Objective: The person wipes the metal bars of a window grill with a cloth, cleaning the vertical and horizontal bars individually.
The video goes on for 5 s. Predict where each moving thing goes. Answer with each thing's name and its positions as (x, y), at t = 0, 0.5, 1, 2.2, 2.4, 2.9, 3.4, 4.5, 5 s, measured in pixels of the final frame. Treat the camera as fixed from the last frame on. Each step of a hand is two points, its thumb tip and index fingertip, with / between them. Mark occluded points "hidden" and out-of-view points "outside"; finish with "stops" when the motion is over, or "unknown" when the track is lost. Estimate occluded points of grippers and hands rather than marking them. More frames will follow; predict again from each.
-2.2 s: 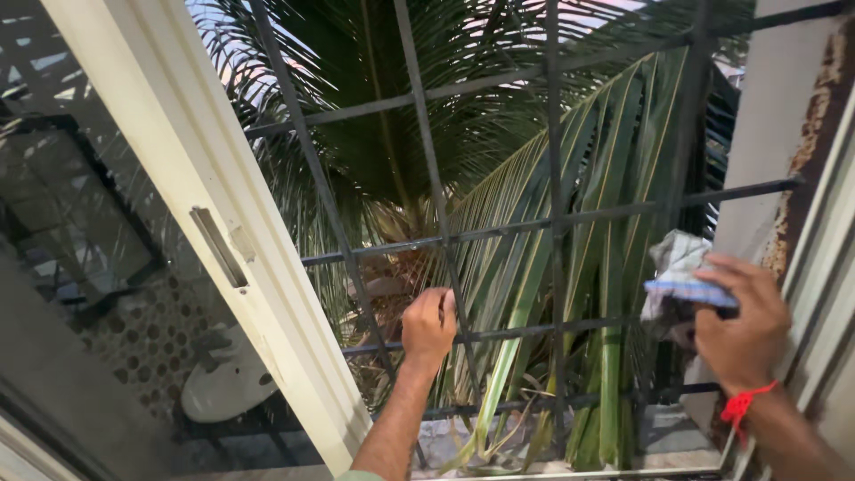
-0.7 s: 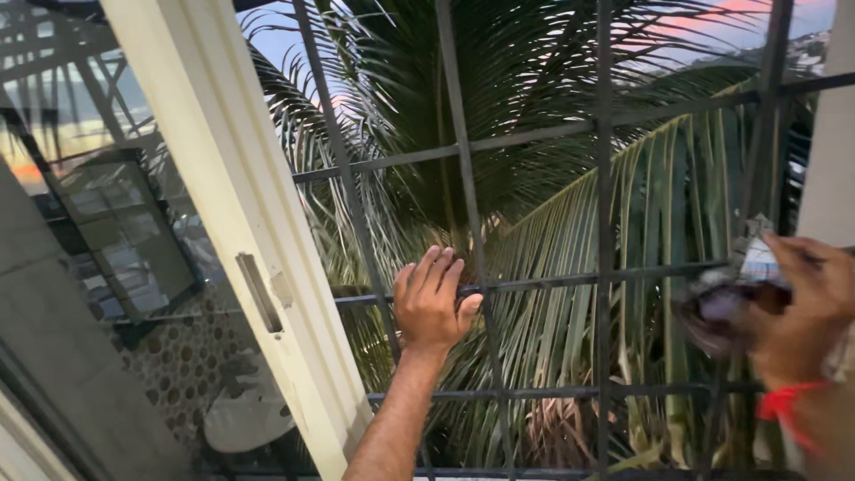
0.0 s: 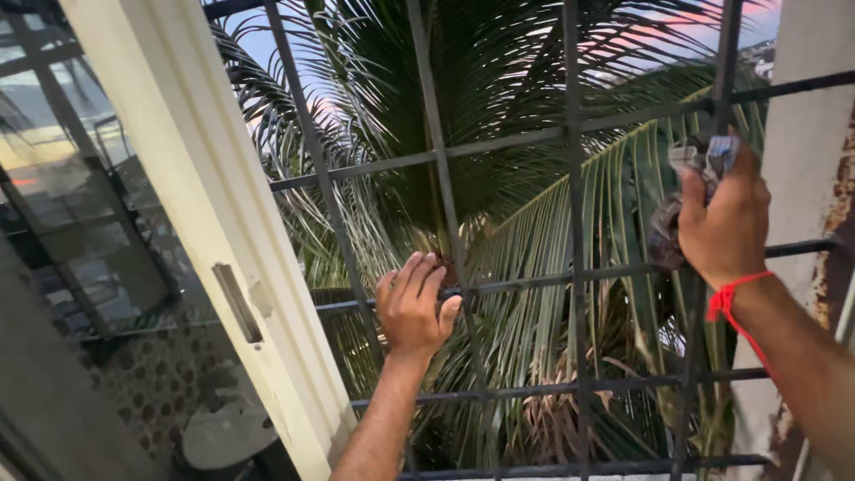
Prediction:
checkered blue and white cloth: (695, 180) (697, 256) (757, 256) (601, 283) (608, 281) (561, 265) (601, 212) (477, 241) (457, 241)
left hand: (459, 294)/(440, 268) (457, 287)/(440, 270) (455, 285)/(439, 271) (466, 288)/(449, 272) (468, 290)/(449, 273) (467, 296)/(448, 277) (472, 297)/(452, 279) (471, 303)/(454, 274) (450, 308)/(441, 276)
right hand: (689, 174)/(721, 144) (722, 243)/(728, 200) (752, 278)/(765, 229) (632, 301)/(615, 264) (632, 290)/(626, 257) (572, 293)/(544, 265) (619, 224)/(611, 200) (504, 273)/(483, 243) (462, 276)/(441, 253)

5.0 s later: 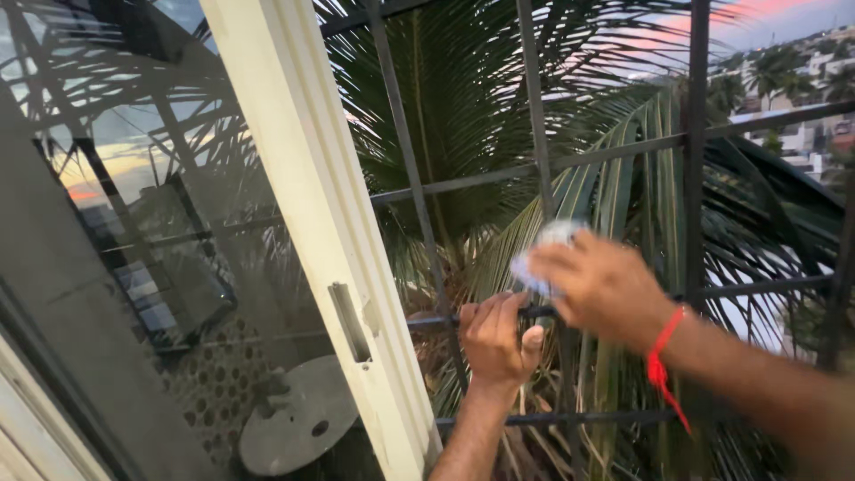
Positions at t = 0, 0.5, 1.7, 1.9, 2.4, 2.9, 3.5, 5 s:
checkered blue and white cloth: (545, 255) (520, 270) (555, 334) (519, 331) (515, 323) (520, 324) (694, 383) outside
left hand: (541, 326)/(520, 292) (542, 320)/(514, 274) (546, 304)/(522, 274) (513, 307)/(485, 273) (490, 267)/(478, 282) (506, 272)/(493, 274) (653, 329)/(640, 311) (581, 255)/(532, 219)
right hand: (550, 292)/(529, 269) (504, 342)/(499, 318) (728, 312)/(749, 260) (726, 313)/(748, 261) (724, 311)/(747, 266) (734, 311)/(756, 269) (723, 381)/(735, 309) (815, 202)/(833, 172)

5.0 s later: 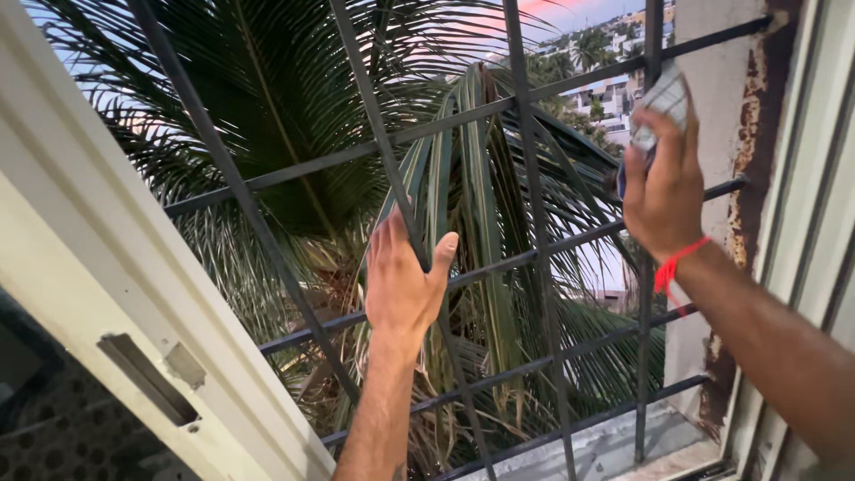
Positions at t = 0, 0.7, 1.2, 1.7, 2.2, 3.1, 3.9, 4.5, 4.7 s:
checkered blue and white cloth: (660, 114) (645, 146) (675, 200) (705, 184) (677, 211) (632, 209) (626, 190) (645, 138) (610, 220)
left hand: (453, 237)/(401, 206) (451, 241)/(410, 213) (455, 241)/(412, 212) (451, 246)/(410, 219) (453, 248)/(412, 221) (455, 249)/(413, 223) (458, 253)/(415, 224) (460, 261)/(415, 229) (461, 260)/(414, 230)
right hand: (631, 154)/(639, 126) (637, 192)/(612, 170) (659, 226)/(685, 201) (685, 228)/(707, 187) (683, 237)/(695, 196) (609, 241)/(622, 193) (617, 206)/(617, 162) (656, 151)/(651, 112) (627, 230)/(619, 202)

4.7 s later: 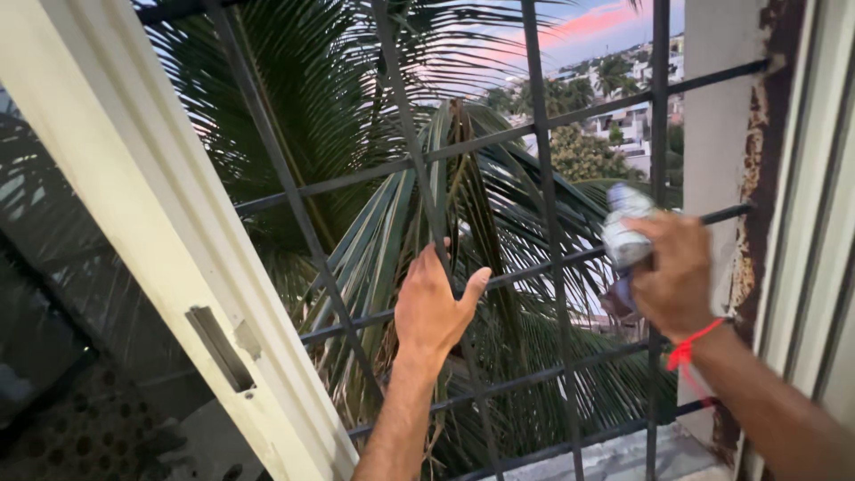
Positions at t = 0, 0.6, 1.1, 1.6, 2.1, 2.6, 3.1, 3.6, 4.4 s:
checkered blue and white cloth: (625, 238) (585, 269) (607, 260) (621, 268) (545, 223) (543, 209) (528, 281) (522, 290) (475, 269)
left hand: (485, 270)/(441, 241) (485, 271)/(439, 243) (485, 271)/(438, 243) (491, 275)/(445, 246) (493, 273)/(446, 248) (495, 273)/(450, 248) (500, 282)/(438, 233) (492, 280)/(440, 233) (460, 296)/(397, 228)
right hand: (641, 248)/(634, 220) (616, 271)/(609, 242) (611, 265)/(609, 233) (624, 272)/(616, 236) (550, 239)/(542, 197) (556, 217)/(539, 174) (554, 308)/(520, 279) (548, 305)/(513, 273) (483, 318)/(457, 300)

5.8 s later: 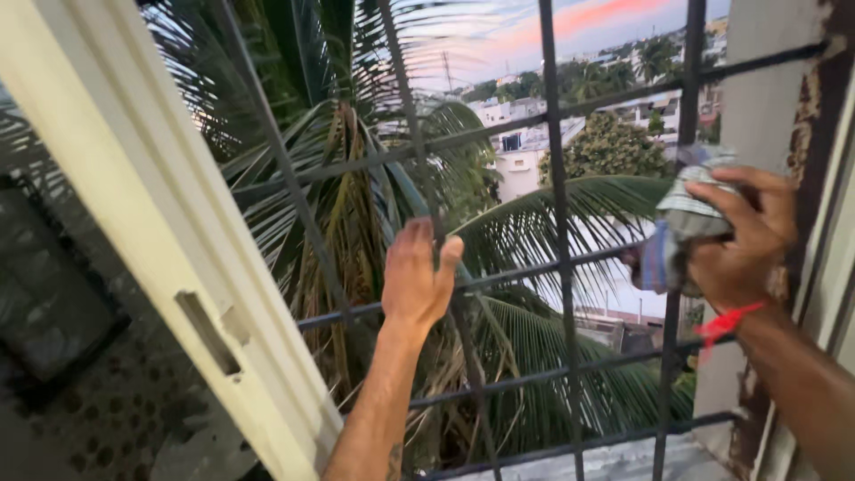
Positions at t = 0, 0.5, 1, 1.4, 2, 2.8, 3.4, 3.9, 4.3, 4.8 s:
checkered blue and white cloth: (685, 214) (689, 232) (703, 224) (700, 225) (715, 226) (709, 229) (733, 222) (701, 233) (711, 235) (585, 260)
left hand: (456, 238)/(431, 213) (469, 239)/(443, 221) (466, 239)/(439, 223) (468, 244)/(440, 227) (471, 247)/(436, 231) (471, 250)/(436, 233) stops
right hand: (678, 211)/(683, 188) (656, 262)/(688, 219) (680, 254)/(706, 202) (717, 257)/(701, 217) (719, 261)/(708, 214) (719, 268)/(712, 218) (711, 252)/(749, 206) (695, 258)/(714, 224) (698, 261)/(726, 225) (609, 296)/(591, 250)

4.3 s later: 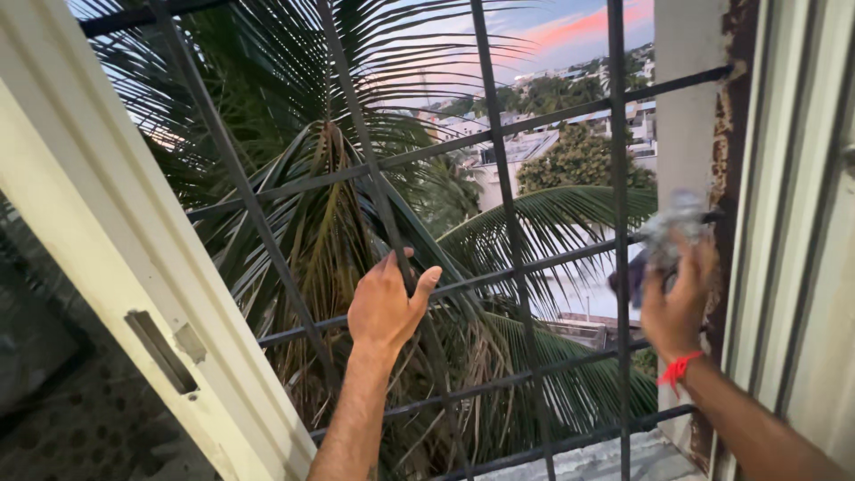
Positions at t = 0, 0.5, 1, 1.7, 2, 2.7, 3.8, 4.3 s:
checkered blue and white cloth: (665, 240) (551, 269) (570, 246) (589, 254) (595, 249) (590, 249) (567, 257) (579, 254)
right hand: (656, 265)/(678, 231) (575, 302)/(556, 259) (583, 280)/(565, 241) (588, 294)/(580, 248) (596, 288)/(589, 240) (590, 282)/(586, 239) (581, 285)/(565, 244) (579, 285)/(575, 244)

